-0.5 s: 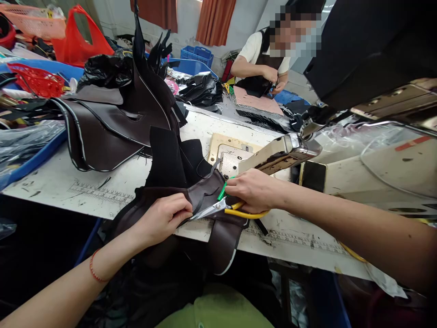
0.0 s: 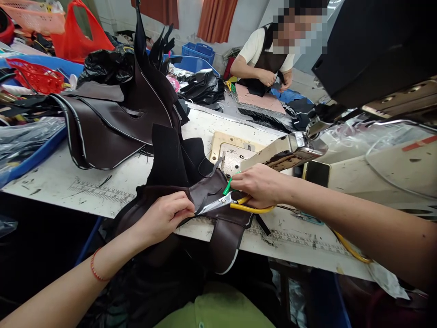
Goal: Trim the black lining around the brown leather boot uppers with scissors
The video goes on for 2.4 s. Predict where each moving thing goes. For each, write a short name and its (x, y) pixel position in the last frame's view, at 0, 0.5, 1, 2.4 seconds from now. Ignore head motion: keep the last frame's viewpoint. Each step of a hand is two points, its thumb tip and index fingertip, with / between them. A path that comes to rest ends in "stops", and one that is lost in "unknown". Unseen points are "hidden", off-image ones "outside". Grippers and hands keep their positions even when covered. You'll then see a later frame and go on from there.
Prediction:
scissors with green and yellow handles: (229, 200) (225, 203) (219, 205) (191, 217)
brown leather boot upper with black lining: (193, 207) (193, 207) (193, 208) (179, 214)
left hand: (190, 209)/(192, 217) (190, 208)/(192, 217) (194, 210)/(193, 219) (177, 198)/(175, 205)
right hand: (242, 197)/(242, 193) (238, 196)/(237, 194) (232, 196)/(230, 195) (199, 206)/(199, 207)

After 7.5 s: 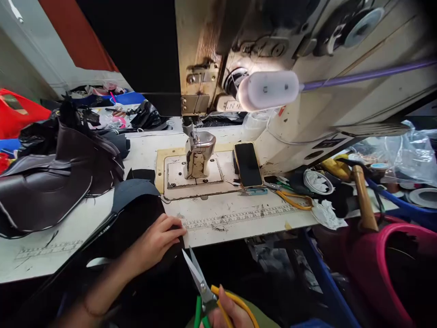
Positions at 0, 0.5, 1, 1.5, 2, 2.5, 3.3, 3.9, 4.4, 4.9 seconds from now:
scissors with green and yellow handles: (206, 294) (196, 284) (199, 281) (200, 287) (195, 277) (192, 268) (182, 262) (176, 247) (172, 246) (202, 234)
brown leather boot upper with black lining: (126, 232) (124, 240) (124, 244) (127, 251) (126, 250) (128, 248) (134, 243) (131, 247) (125, 257) (128, 252)
left hand: (179, 236)/(191, 234) (177, 232)/(182, 238) (180, 238)/(180, 247) (179, 252)/(180, 263) (180, 257)/(182, 268) (172, 263)/(169, 273) (173, 247)/(169, 260) (156, 273)/(148, 281) (133, 228)/(138, 220) (161, 215)/(164, 216)
right hand: (217, 277)/outside (207, 271)/outside (209, 271)/(201, 326) (210, 271)/outside (206, 266)/(200, 327) (200, 256)/(201, 305) (192, 256)/(177, 305) (185, 240)/(171, 273) (179, 236)/(170, 276) (189, 254)/(209, 249)

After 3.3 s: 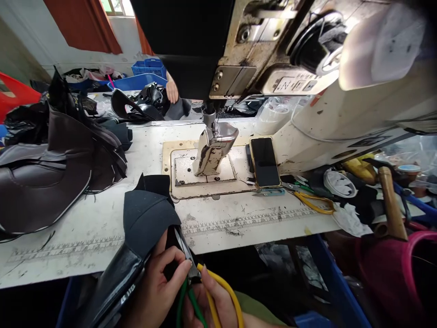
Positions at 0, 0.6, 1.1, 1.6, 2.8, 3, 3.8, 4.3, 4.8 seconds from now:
scissors with green and yellow handles: (193, 271) (187, 254) (182, 253) (219, 243) (192, 208) (186, 211) (173, 216) (168, 218) (165, 222)
brown leather boot upper with black lining: (140, 251) (137, 256) (130, 266) (134, 259) (133, 263) (134, 267) (124, 264) (110, 263) (99, 265)
left hand: (185, 256)/(180, 271) (168, 289)/(158, 296) (139, 232)/(144, 222) (169, 218)/(173, 218) (165, 215)/(167, 217) (163, 214)/(165, 217) (152, 211)/(152, 212) (135, 205)/(135, 204) (127, 205)/(126, 205)
right hand: (204, 265)/(190, 320) (195, 244)/(183, 286) (189, 241)/(181, 288) (207, 269)/(227, 260) (201, 208)/(204, 199) (194, 212)/(197, 202) (183, 214)/(185, 207) (180, 213)/(181, 209) (181, 217)/(177, 214)

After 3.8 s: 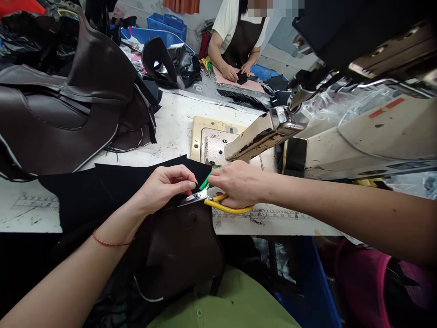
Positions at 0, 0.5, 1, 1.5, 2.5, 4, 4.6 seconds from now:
scissors with green and yellow handles: (206, 194) (200, 196) (197, 198) (198, 199) (196, 192) (189, 198) (246, 187)
brown leather boot upper with black lining: (167, 232) (157, 230) (148, 229) (147, 229) (132, 229) (155, 237) (191, 227)
thin strip of trimmed lining: hidden hidden hidden hidden hidden (156, 195) (188, 170)
left hand: (198, 184)/(196, 186) (185, 174)/(184, 173) (179, 172)/(178, 172) (172, 162)/(169, 164) (151, 150)/(150, 152) (147, 187)/(149, 194) (185, 192)/(177, 199)
right hand: (219, 194)/(218, 188) (216, 193)/(215, 190) (218, 197)/(212, 193) (219, 198)/(215, 195) (216, 186)/(210, 185) (211, 196)/(209, 192) (268, 196)/(266, 197)

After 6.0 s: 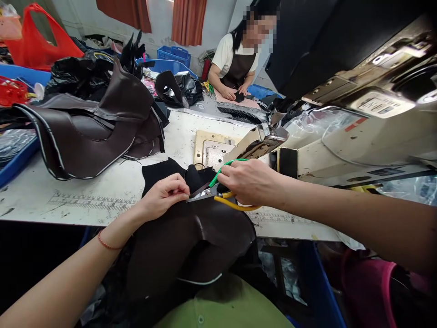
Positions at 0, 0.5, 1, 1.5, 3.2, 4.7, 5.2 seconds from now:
scissors with green and yellow handles: (214, 192) (204, 196) (193, 198) (182, 199) (221, 202) (304, 230) (264, 219)
brown leather boot upper with black lining: (193, 228) (193, 230) (191, 230) (193, 230) hidden (212, 237) (216, 245)
thin strip of trimmed lining: (198, 190) (194, 192) (186, 188) (179, 179) (171, 173) stops
left hand: (189, 194)/(188, 199) (185, 190)/(186, 194) (180, 182)/(180, 184) (161, 177)/(158, 171) unknown
right hand: (229, 183)/(228, 183) (219, 191)/(217, 188) (208, 192)/(205, 191) (198, 191)/(196, 192) (236, 200)/(233, 198) (275, 236)/(276, 232) (273, 221)/(271, 219)

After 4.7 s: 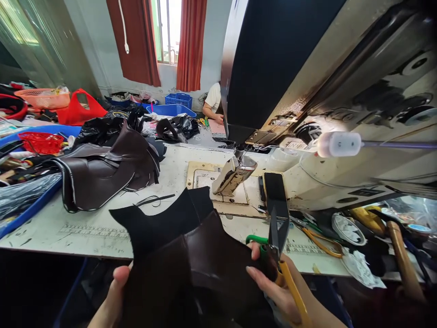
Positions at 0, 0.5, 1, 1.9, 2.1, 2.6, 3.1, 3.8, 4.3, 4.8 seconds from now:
scissors with green and yellow handles: (277, 255) (244, 245) (213, 231) (227, 250) (227, 249) (229, 249) (228, 248) (246, 230) (201, 316) (204, 292)
brown leather boot upper with black lining: (191, 264) (195, 273) (200, 280) (212, 293) (207, 293) (204, 294) (204, 290) (175, 221) (174, 217) (174, 216)
right hand: (251, 263)/(253, 259) (251, 247)/(250, 245) (223, 240)/(224, 233) (240, 246)/(237, 244) (241, 246)/(237, 243) (244, 244)/(240, 243) (242, 243)/(242, 242) (227, 233)/(236, 230) (211, 313)/outside (206, 284)/outside

